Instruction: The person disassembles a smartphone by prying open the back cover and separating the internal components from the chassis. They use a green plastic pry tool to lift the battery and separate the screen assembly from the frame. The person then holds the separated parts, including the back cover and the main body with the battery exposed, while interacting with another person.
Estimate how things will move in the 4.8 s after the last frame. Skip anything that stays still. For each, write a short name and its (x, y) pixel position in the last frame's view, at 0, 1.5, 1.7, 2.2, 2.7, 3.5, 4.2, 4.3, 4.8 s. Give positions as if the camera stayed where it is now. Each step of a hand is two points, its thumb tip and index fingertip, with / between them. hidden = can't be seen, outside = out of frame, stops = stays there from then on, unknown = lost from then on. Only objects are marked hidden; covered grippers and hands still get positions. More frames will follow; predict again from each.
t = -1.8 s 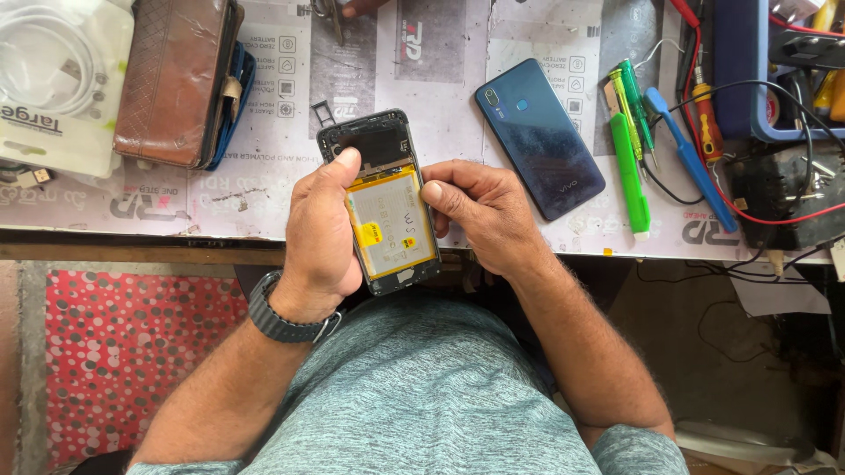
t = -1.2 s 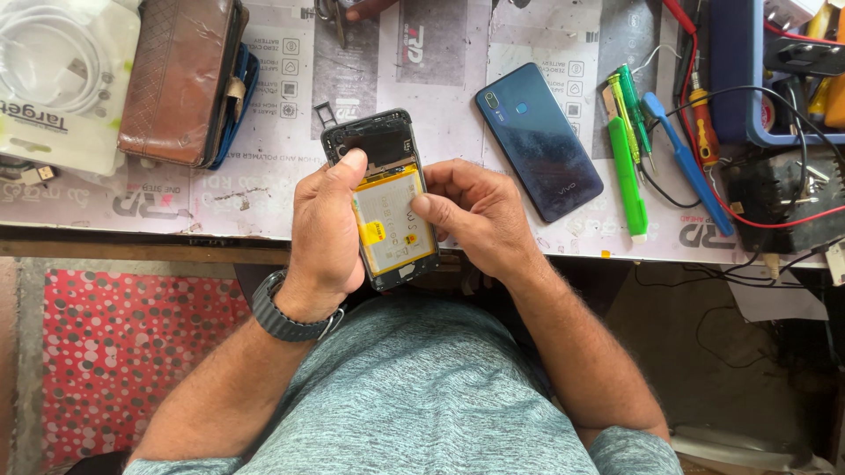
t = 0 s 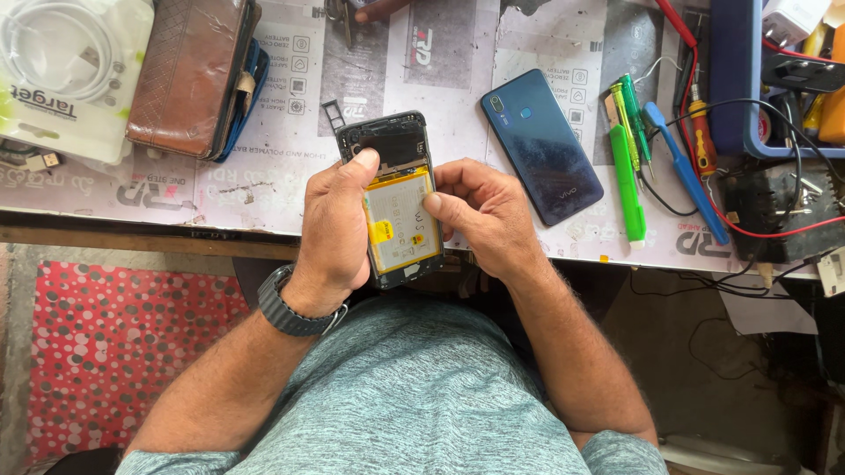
opened smartphone body with exposed battery: (391, 199) (430, 210) (433, 209) (446, 210) (449, 205) (449, 199) (439, 197) (439, 196) (444, 187)
left hand: (364, 157)/(400, 165) (377, 174)/(404, 193) (391, 189)/(409, 189) (428, 221)/(428, 190) (397, 167)/(424, 192) (417, 193)/(423, 188) (393, 167)/(402, 189) (393, 167)/(402, 189) (429, 210)/(444, 168)
right hand: (429, 198)/(422, 185) (450, 169)/(427, 158) (451, 164)/(431, 153) (456, 164)/(431, 154) (460, 158)/(436, 149) (462, 154)/(441, 141) (465, 154)/(448, 146) (464, 153)/(447, 145) (466, 147)/(454, 138)

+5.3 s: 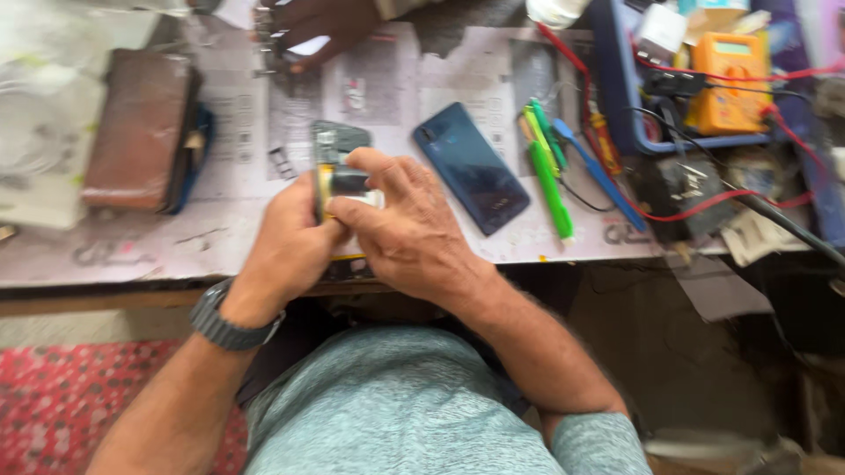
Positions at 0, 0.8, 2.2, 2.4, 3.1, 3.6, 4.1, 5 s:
opened smartphone body with exposed battery: (343, 182) (342, 198) (338, 202) (347, 196) (347, 205) (343, 202) (342, 193) (354, 223)
left hand: (349, 214)/(353, 187) (347, 217)/(349, 183) (343, 218)/(346, 193) (347, 209)/(348, 188) (346, 217)/(350, 193) (344, 223)/(348, 202) (342, 236)/(346, 181) (321, 187)/(351, 183)
right hand: (358, 226)/(331, 202) (469, 179)/(488, 154) (445, 176)/(467, 143) (394, 204)/(370, 185) (336, 175)/(319, 173) (366, 146)/(380, 187) (359, 201)/(353, 174) (371, 170)/(352, 191)

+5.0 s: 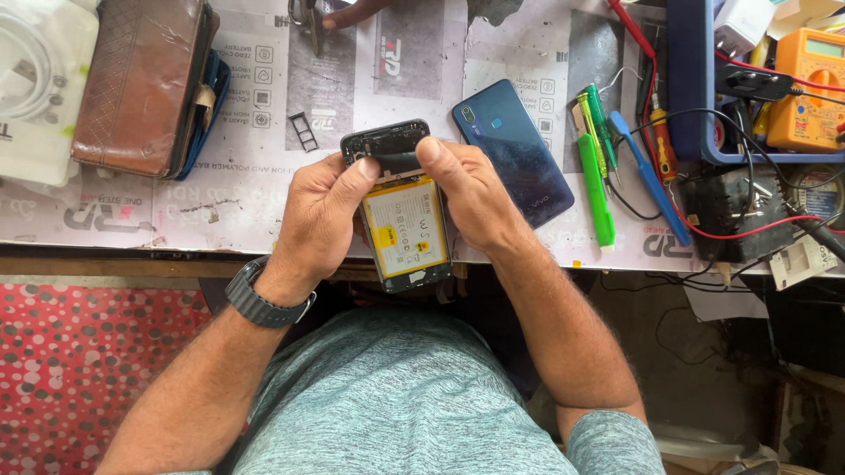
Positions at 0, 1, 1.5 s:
left hand: (368, 166)/(398, 162) (350, 173)/(384, 175) (348, 174)/(383, 179)
right hand: (425, 151)/(394, 169) (417, 198)/(386, 173) (420, 199)/(386, 173)

